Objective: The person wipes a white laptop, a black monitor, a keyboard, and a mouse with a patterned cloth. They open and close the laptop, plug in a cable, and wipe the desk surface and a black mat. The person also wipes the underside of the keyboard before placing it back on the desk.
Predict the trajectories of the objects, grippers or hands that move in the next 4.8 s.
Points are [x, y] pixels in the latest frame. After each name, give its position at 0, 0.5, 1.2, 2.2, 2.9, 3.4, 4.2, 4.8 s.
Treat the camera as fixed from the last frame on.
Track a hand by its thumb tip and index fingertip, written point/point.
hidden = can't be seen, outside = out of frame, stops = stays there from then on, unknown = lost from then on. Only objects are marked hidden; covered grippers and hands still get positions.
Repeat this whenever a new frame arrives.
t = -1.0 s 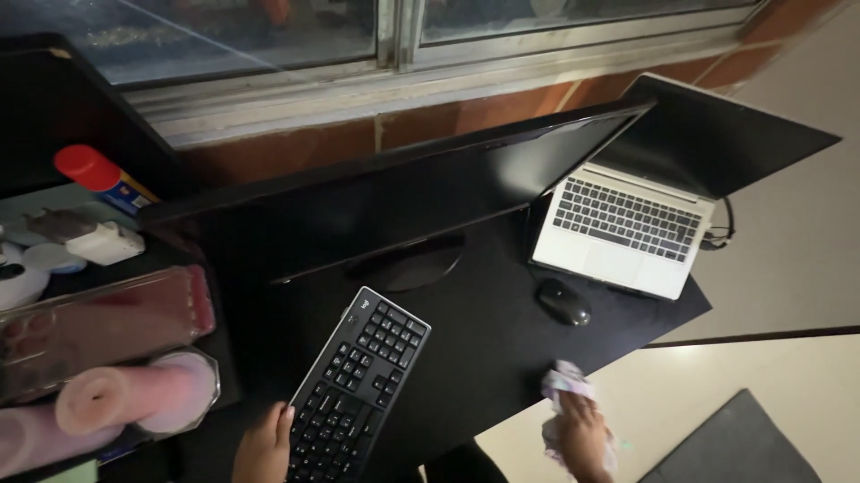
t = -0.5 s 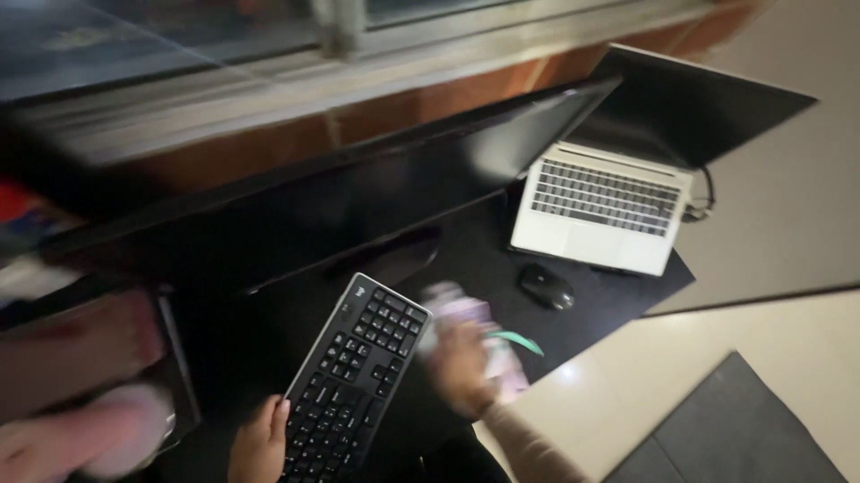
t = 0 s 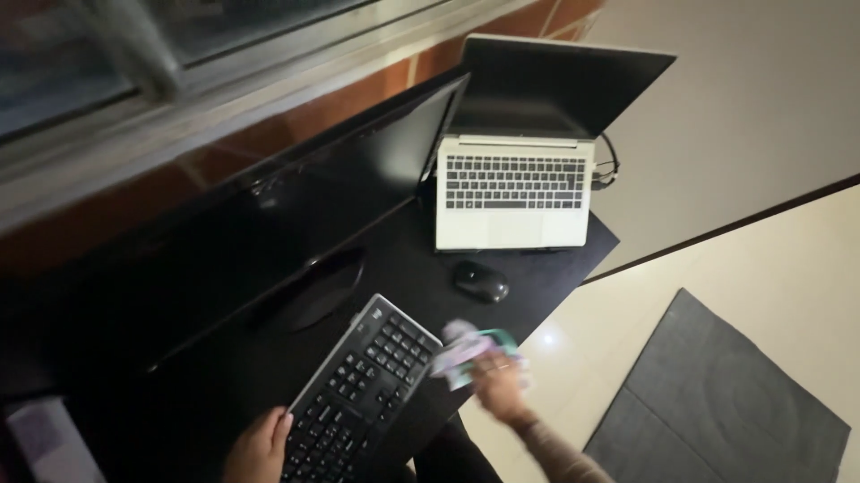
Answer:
purple and white patterned cloth: [477, 356] [597, 263] [588, 265] [588, 265] [588, 265] [588, 265] [578, 239] [567, 226]
black keyboard: [352, 400] [403, 366] [383, 384] [361, 417] [361, 418] [294, 407] stops
left hand: [287, 417]/[289, 413] [345, 365]/[345, 368] [367, 353]/[364, 351] [239, 453]/[245, 450] [236, 450]/[242, 459] [285, 384]/[282, 379] [439, 260]/[415, 231] [441, 268]/[413, 224]
right hand: [472, 384]/[466, 367] [600, 247]/[602, 235] [484, 282]/[477, 273] [426, 294]/[438, 298] [417, 309]/[420, 310] [456, 281]/[454, 279] [537, 226]/[545, 204] [567, 210]/[574, 179]

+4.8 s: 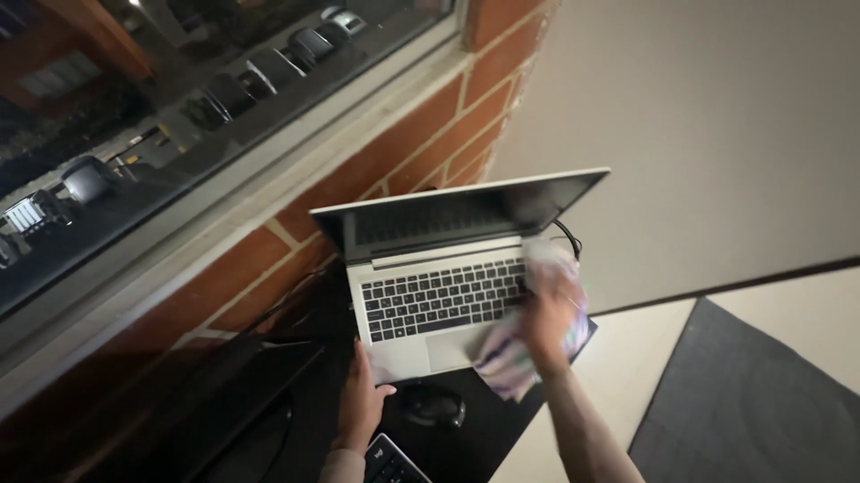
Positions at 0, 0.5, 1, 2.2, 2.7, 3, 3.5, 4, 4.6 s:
purple and white patterned cloth: [535, 322] [527, 366] [425, 431] outside outside outside outside outside outside
white laptop: [443, 275] [455, 267] [415, 321] hidden hidden hidden hidden hidden hidden
left hand: [393, 389]/[355, 340] [400, 381]/[367, 336] outside outside outside outside outside outside outside
right hand: [533, 304]/[535, 269] [555, 334]/[558, 309] [427, 428]/[419, 419] outside outside outside outside outside outside

